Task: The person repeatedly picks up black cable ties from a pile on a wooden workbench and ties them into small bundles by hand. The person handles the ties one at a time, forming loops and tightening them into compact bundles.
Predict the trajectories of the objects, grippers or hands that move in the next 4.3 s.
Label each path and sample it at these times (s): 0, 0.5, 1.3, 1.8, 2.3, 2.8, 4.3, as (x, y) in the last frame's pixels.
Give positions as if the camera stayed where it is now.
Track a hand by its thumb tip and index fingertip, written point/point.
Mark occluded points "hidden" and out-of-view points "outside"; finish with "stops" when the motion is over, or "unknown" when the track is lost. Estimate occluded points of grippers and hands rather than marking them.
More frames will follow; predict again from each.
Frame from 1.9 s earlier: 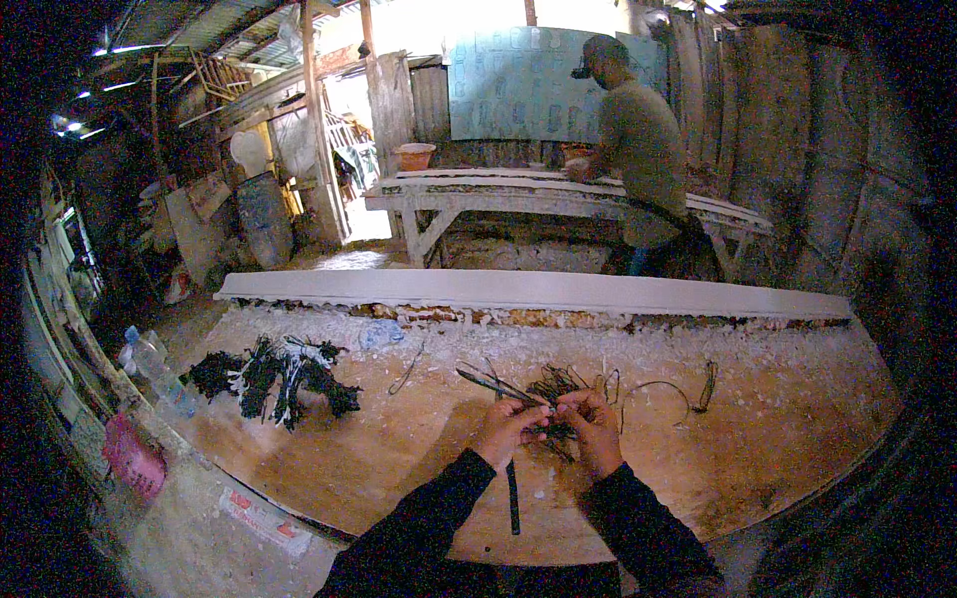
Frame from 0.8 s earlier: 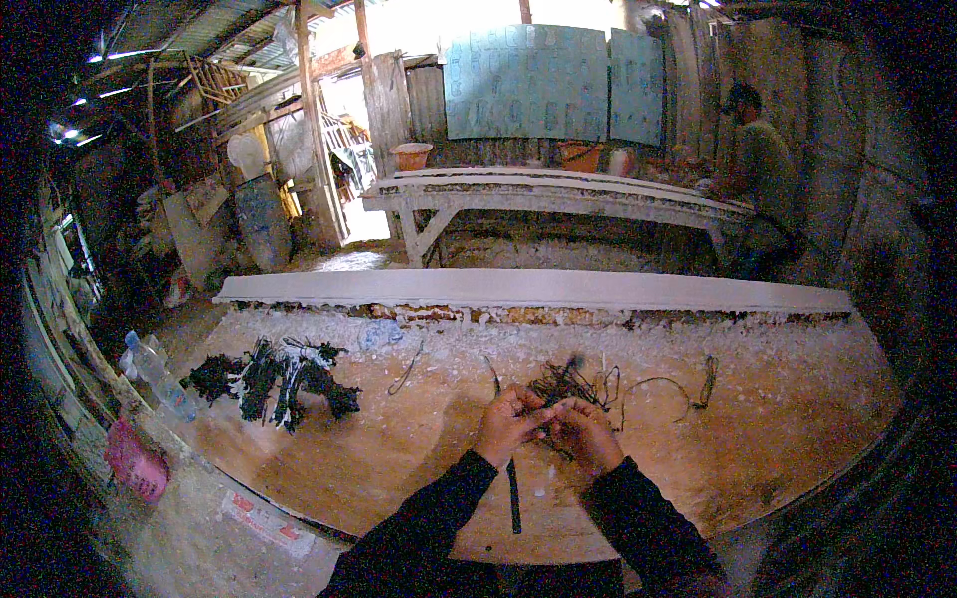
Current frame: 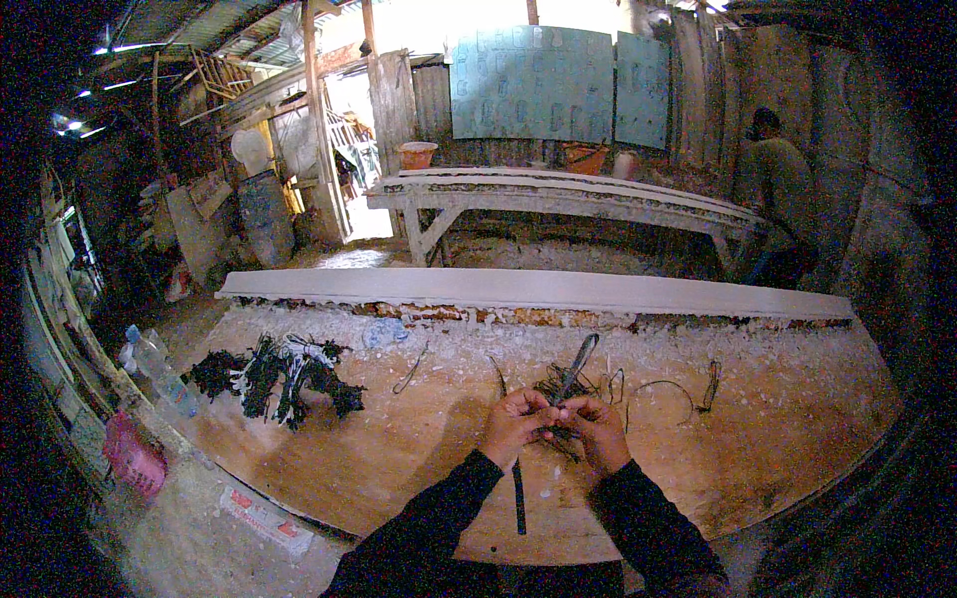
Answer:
black tie strip: (574, 372) (596, 383) (584, 386) (552, 401) (589, 384) (579, 389) (557, 412)
left hand: (555, 411)/(548, 407) (550, 408)/(552, 407) (550, 409)/(543, 394) (554, 414)/(539, 398) (551, 409)/(530, 388) (551, 419)/(542, 396) (551, 413)/(552, 411)

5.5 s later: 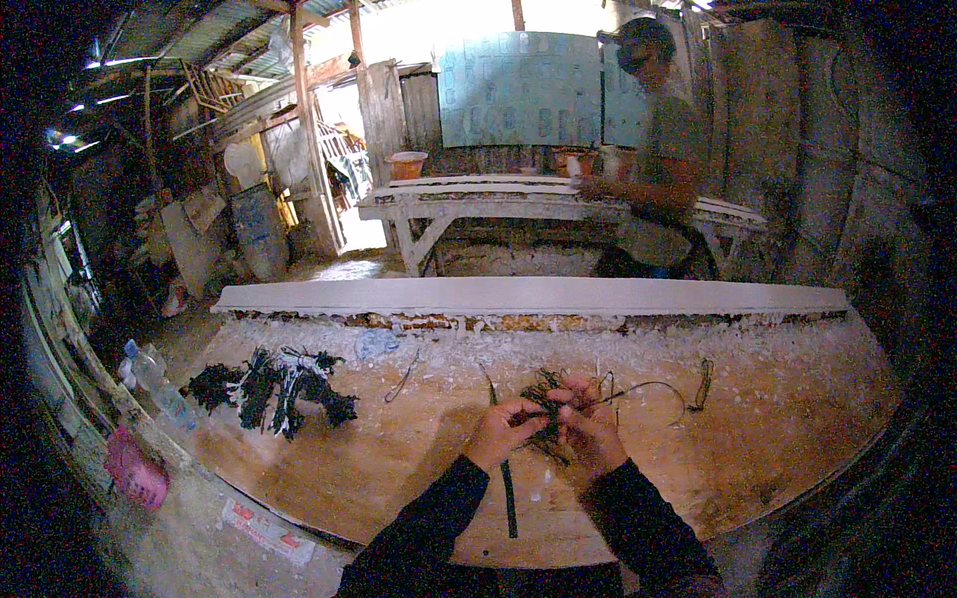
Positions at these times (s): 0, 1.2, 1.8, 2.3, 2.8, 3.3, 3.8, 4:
black tie strip: (550, 411) (537, 405) (537, 409) (552, 405) (551, 421) (504, 420) (545, 412) (567, 424)
left hand: (544, 422)/(540, 419) (521, 410)/(515, 402) (521, 418)/(522, 409) (537, 417)/(536, 419) (554, 440)/(541, 433) (491, 393)/(489, 390) (532, 419)/(521, 417) (558, 445)/(547, 437)
right hand: (565, 410)/(566, 385) (579, 409)/(575, 383) (558, 416)/(559, 409) (564, 407)/(577, 393) (578, 403)/(570, 396) (524, 454)/(525, 449) (561, 408)/(568, 404) (581, 395)/(584, 385)

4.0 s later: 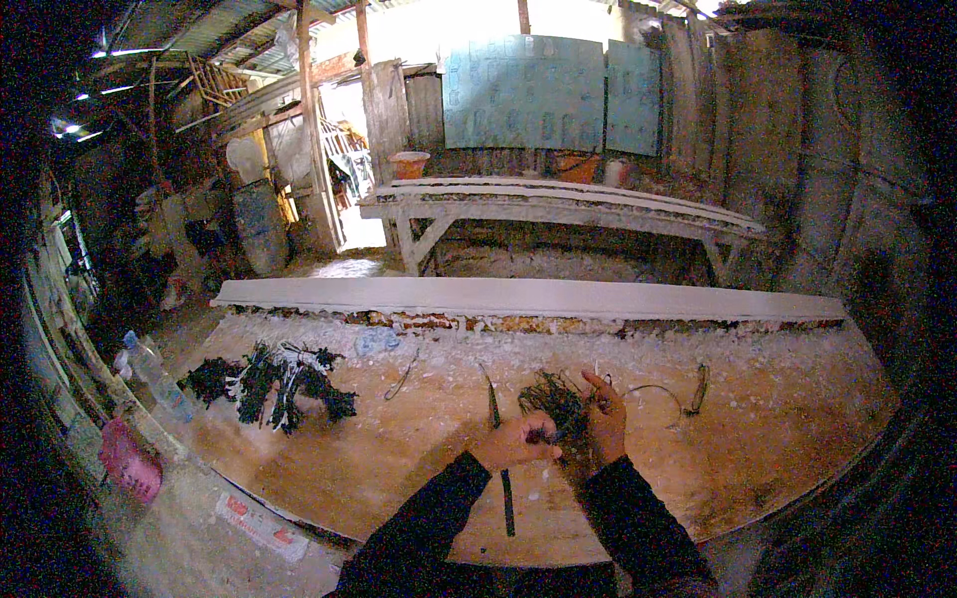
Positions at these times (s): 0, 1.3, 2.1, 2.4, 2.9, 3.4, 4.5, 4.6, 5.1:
black tie strip: (565, 425) (565, 428) (517, 414) (541, 419) (569, 419) (513, 414) (517, 414) (516, 415) (559, 415)
left hand: (556, 446)/(545, 438) (556, 455)/(556, 446) (500, 400)/(495, 399) (529, 421)/(522, 417) (556, 438)/(544, 436) (500, 396)/(494, 394) (499, 396)/(489, 396) (500, 398)/(491, 397) (541, 428)/(535, 424)
right hand: (580, 396)/(583, 387) (581, 404)/(587, 400) (540, 443)/(543, 440) (552, 417)/(562, 412) (581, 393)/(582, 389) (540, 444)/(536, 434) (544, 437)/(546, 433) (544, 443)/(544, 436) (572, 399)/(587, 401)

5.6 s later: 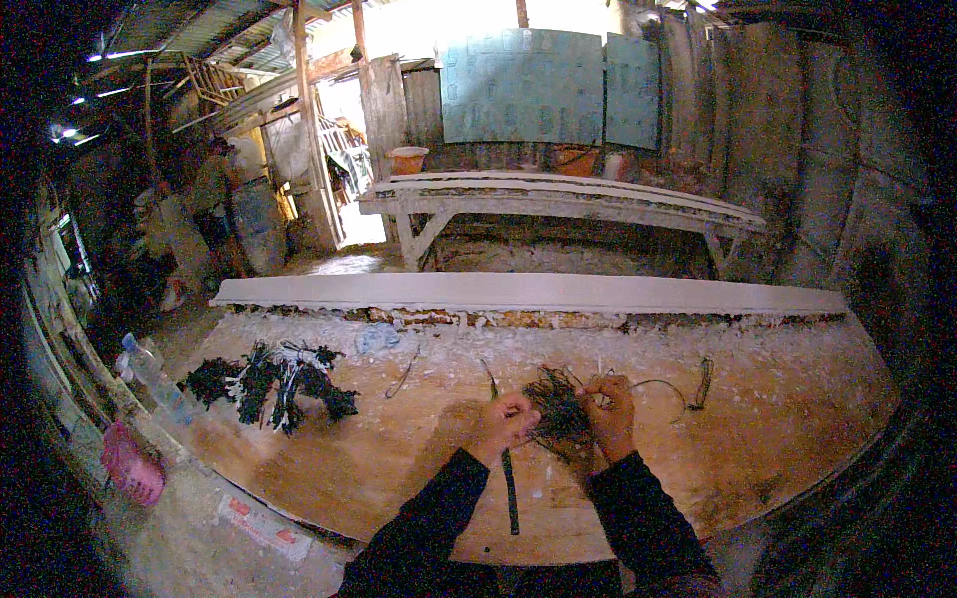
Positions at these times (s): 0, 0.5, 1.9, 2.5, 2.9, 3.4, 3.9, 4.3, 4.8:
black tie strip: (561, 405) (529, 407) (532, 399) (508, 416) (543, 422) hidden hidden hidden hidden
black tie strip: (507, 460) (507, 460) (507, 460) (507, 460) (507, 460) (507, 460) (508, 458) (543, 460) (525, 390)
left hand: (539, 415)/(528, 419) (509, 396)/(504, 395) (500, 390)/(497, 395) (488, 384)/(484, 392) (487, 383)/(486, 385) (485, 409)/(503, 404) (488, 406)/(496, 403) (504, 396)/(513, 390) (473, 376)/(475, 368)
right hand: (581, 395)/(584, 394) (554, 432)/(557, 433) (563, 409)/(567, 409) (527, 438)/(526, 434) (544, 420)/(547, 418) (575, 397)/(583, 396) (553, 414)/(560, 410) (532, 434)/(526, 420) (604, 388)/(598, 399)

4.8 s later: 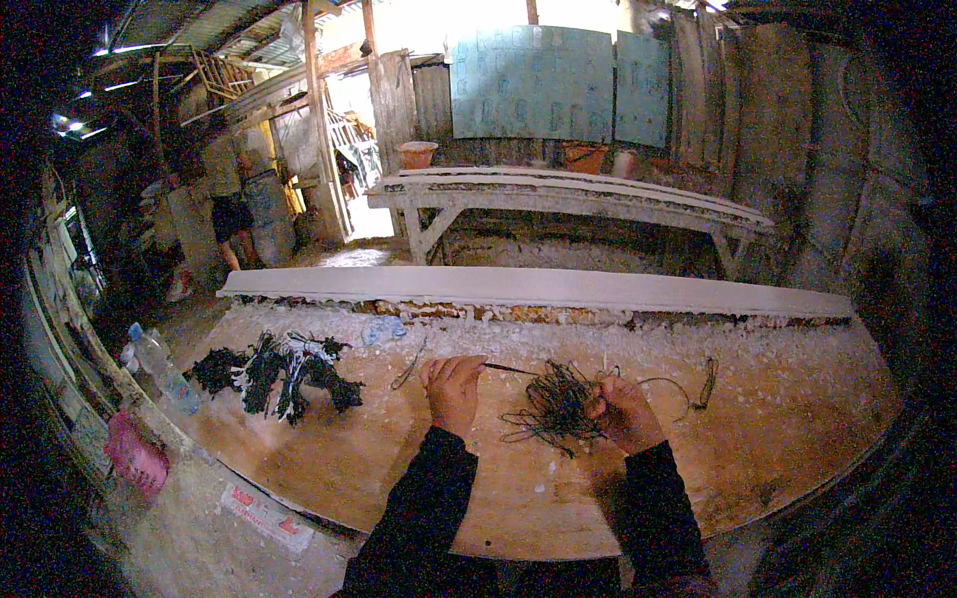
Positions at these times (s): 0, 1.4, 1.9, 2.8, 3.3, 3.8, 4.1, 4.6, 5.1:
black tie strip: (531, 374) (576, 324) (591, 331) (586, 332) (579, 326) (572, 324) (505, 321) (493, 338) (498, 338)
left hand: (478, 368)/(481, 361) (532, 398)/(533, 397) (549, 418)/(551, 401) (555, 424)/(554, 404) (553, 415)/(559, 408) (551, 417)/(555, 409) (541, 403)/(540, 396) (535, 409)/(540, 402) (541, 400)/(548, 400)
right hand: (608, 384)/(603, 395) (586, 389)/(588, 389) (563, 402)/(569, 406) (564, 404)/(570, 405) (561, 407)/(570, 402) (558, 407)/(565, 397) (560, 405)/(565, 397) (554, 421)/(550, 406) (548, 424)/(547, 414)

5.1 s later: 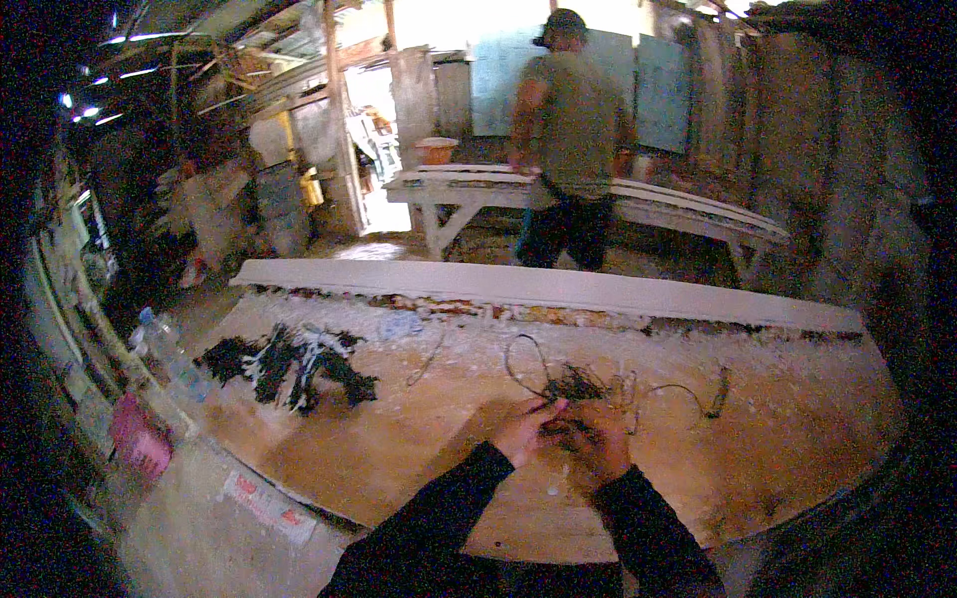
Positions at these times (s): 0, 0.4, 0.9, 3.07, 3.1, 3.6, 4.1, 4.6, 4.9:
black tie strip: (520, 338) (513, 353) (511, 364) (527, 357) (527, 359) (522, 347) (536, 338) (543, 333) (549, 331)
left hand: (558, 402)/(564, 403) (575, 399)/(577, 403) (577, 395)/(582, 398) (570, 412)/(573, 409) (570, 412)/(573, 409) (569, 413)/(572, 410) (571, 411)/(570, 412) (561, 408)/(564, 410) (563, 407)/(563, 412)
right hand: (565, 427)/(564, 416) (585, 422)/(577, 412) (584, 411)/(585, 405) (567, 420)/(573, 426) (567, 420)/(573, 425) (571, 413)/(572, 417) (571, 417)/(573, 422) (569, 418)/(567, 422) (572, 413)/(565, 420)

